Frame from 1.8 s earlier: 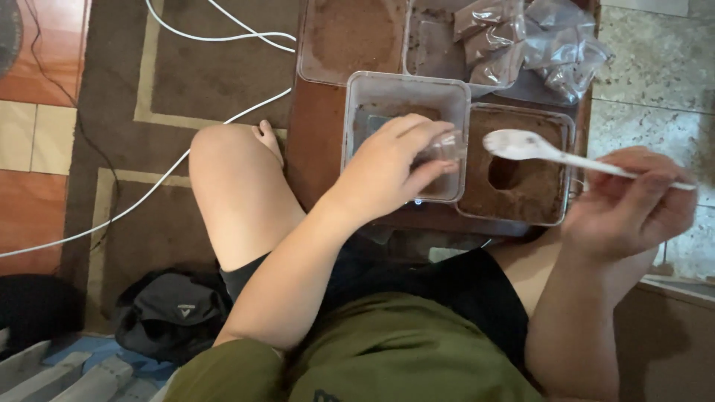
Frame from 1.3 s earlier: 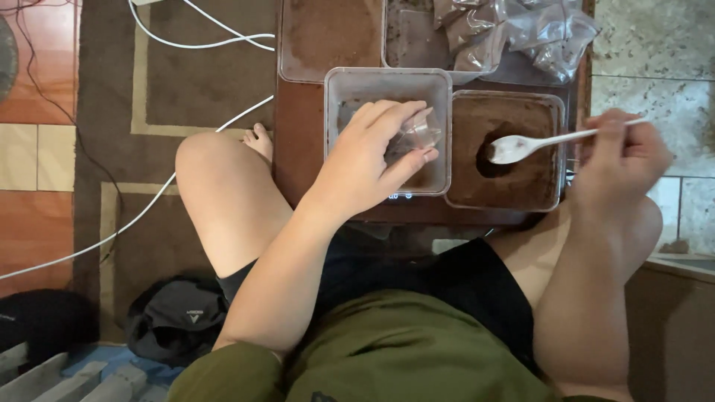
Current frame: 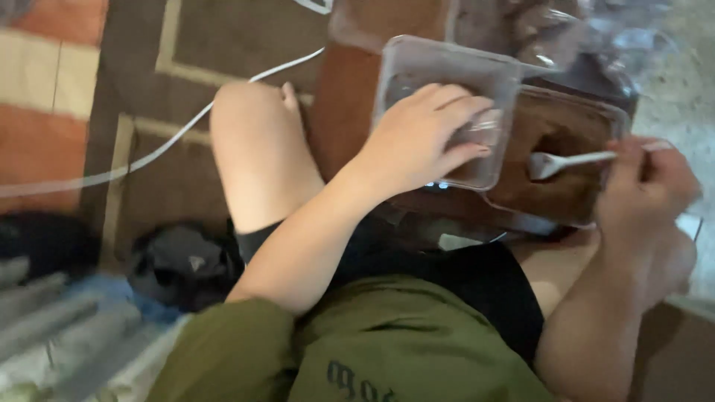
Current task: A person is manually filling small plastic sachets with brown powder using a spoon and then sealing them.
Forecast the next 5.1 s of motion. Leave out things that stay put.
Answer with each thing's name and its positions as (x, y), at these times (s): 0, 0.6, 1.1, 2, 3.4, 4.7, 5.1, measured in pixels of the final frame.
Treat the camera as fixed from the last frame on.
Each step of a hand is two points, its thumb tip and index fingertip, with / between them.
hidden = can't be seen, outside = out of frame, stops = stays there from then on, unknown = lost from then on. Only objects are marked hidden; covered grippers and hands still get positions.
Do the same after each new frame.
white plastic spoon: (581, 159) (611, 164) (632, 167) (616, 152) (587, 149) hidden (609, 155)
small clear plastic sachet: (478, 128) (486, 126) (492, 123) (476, 114) (481, 120) (470, 113) (467, 113)
left hand: (481, 152)/(486, 107) (502, 124)/(495, 91) (490, 149)/(496, 98) (479, 134)/(485, 88) (480, 140)/(488, 97) (468, 134)/(474, 91) (463, 136)/(471, 88)

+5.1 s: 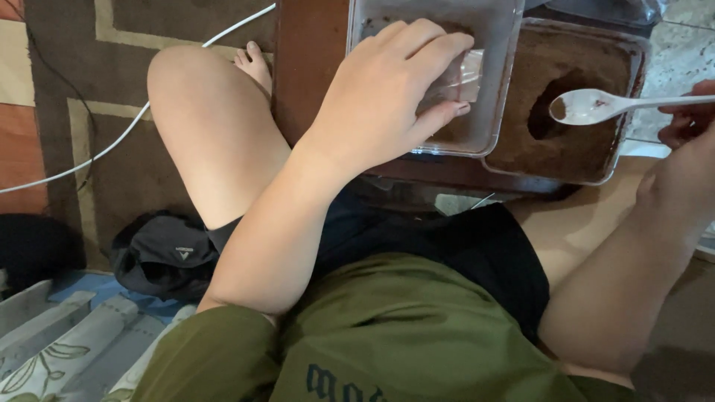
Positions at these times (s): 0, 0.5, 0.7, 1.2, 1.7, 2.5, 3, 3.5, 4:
white plastic spoon: (628, 104) (587, 103) (569, 121) (600, 106) (659, 90) (619, 108) (642, 105) (573, 110) (649, 104)
small clear plastic sachet: (461, 76) (479, 91) (478, 93) (468, 82) (469, 86) (472, 88) (465, 80) (471, 96) (473, 87)
left hand: (458, 105)/(465, 44) (468, 117)/(484, 59) (472, 115)/(485, 61) (464, 107)/(473, 53) (461, 112)/(470, 51) (468, 111)/(472, 55) (462, 108)/(465, 49) (469, 120)/(479, 63) (466, 113)/(472, 55)
right hand: (712, 100)/(695, 92) (679, 118)/(644, 111) (654, 153)/(615, 131) (674, 73)/(631, 101) (713, 106)/(712, 105) (654, 95)/(624, 105) outside/(711, 103) (646, 133)/(621, 131) (631, 128)/(683, 114)

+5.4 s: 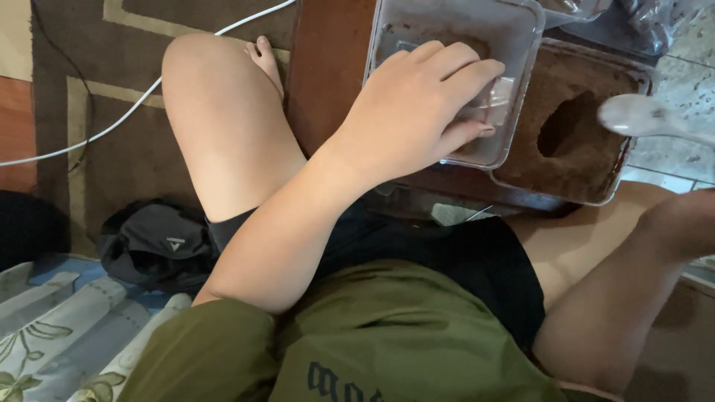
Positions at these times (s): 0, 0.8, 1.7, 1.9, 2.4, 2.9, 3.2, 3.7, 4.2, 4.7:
white plastic spoon: (665, 124) (654, 120) (599, 133) (617, 131) (655, 125) (626, 143) (597, 133) (653, 124) (566, 161) (596, 130)
small clear plastic sachet: (492, 100) (490, 104) (489, 102) (488, 100) (493, 109) (499, 113) (498, 103) (495, 100) (494, 109) (460, 59)
left hand: (483, 126)/(493, 71) (486, 134)/(492, 71) (486, 129)/(493, 72) (485, 126)/(491, 70) (484, 138)/(496, 81) (495, 130)/(511, 82) (496, 127)/(505, 74) (491, 124)/(499, 71) (491, 130)/(508, 76) (470, 67)/outside
right hand: outside/(674, 142) outside/(705, 141) (645, 112)/(615, 125) (713, 106)/(662, 127) outside outside/(673, 171) (654, 116)/(623, 125) outside (638, 204)/(604, 172) (618, 120)/(605, 125)

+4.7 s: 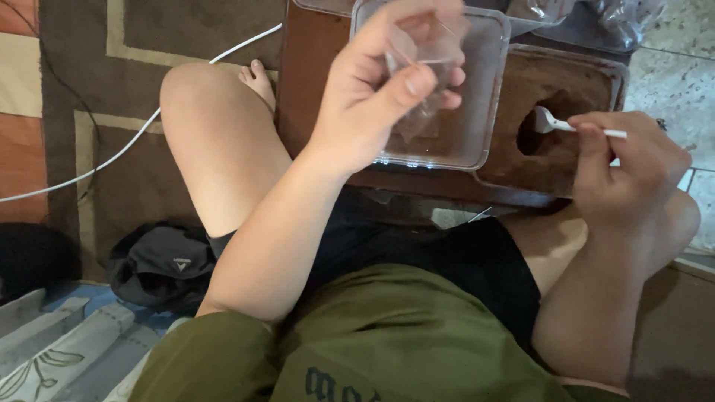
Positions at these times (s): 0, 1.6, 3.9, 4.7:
white plastic spoon: (570, 126) (567, 134) hidden (617, 128)
small clear plastic sachet: (422, 73) (468, 99) (460, 97) (467, 94)
left hand: (430, 79)/(446, 18) (476, 125)/(480, 65) (466, 125)/(466, 66) (476, 120)/(483, 65)

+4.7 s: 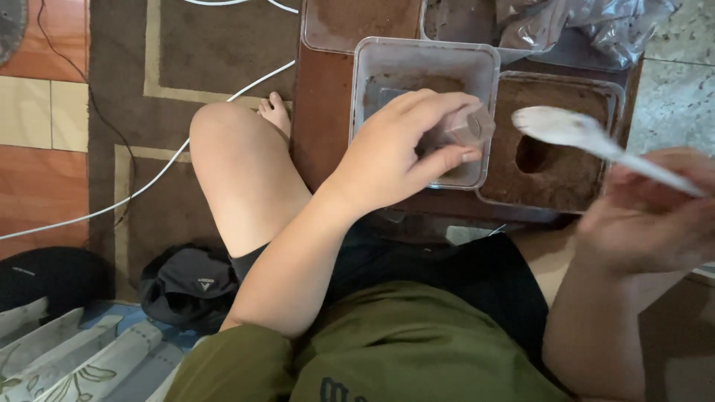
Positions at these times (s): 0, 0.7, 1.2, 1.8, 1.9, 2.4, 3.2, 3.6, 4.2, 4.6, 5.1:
white plastic spoon: (612, 153) (581, 148) (563, 159) (562, 148) (558, 148) (563, 149) (572, 152) (580, 149) (593, 149) (591, 153) (565, 153)
small clear plastic sachet: (461, 130) (431, 95) (434, 94) (436, 110) (438, 109) (438, 102) (438, 88) (441, 89) (438, 88) (440, 92) (447, 97)
left hand: (470, 153)/(474, 103) (433, 118)/(441, 69) (437, 119)/(439, 67) (448, 132)/(453, 82) (450, 133)/(454, 81) (456, 114)/(465, 84) (443, 111)/(450, 65) (446, 112)/(453, 68) (445, 114)/(453, 67) (447, 116)/(453, 68) (456, 119)/(461, 73)
right hand: (699, 200)/(658, 195) (596, 154)/(588, 151) (574, 161)/(571, 161) (594, 147)/(578, 146) (592, 146)/(576, 146) unknown

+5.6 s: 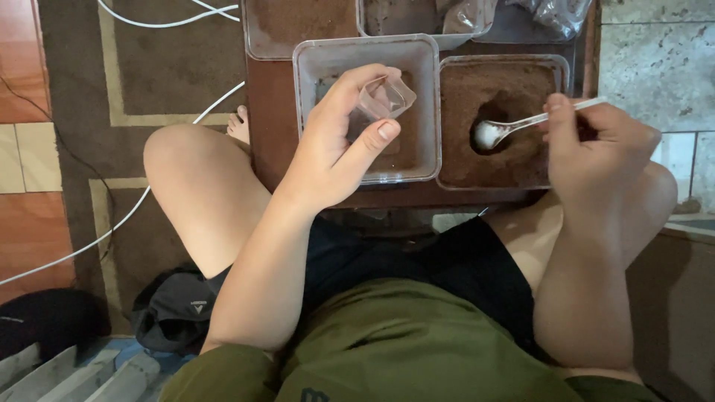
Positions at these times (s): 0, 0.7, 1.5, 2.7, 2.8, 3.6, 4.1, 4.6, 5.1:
white plastic spoon: (527, 122) (530, 114) (525, 118) (510, 127) (519, 126) (521, 130) (543, 130) (554, 130) (538, 125)
right hand: (559, 97)/(551, 122) (563, 93)/(548, 117) (536, 103)/(542, 106) (518, 123)/(520, 127) (535, 114)/(529, 125) (528, 127)/(526, 134) (556, 127)/(558, 128) (594, 116)/(566, 120) (563, 121)/(545, 117)

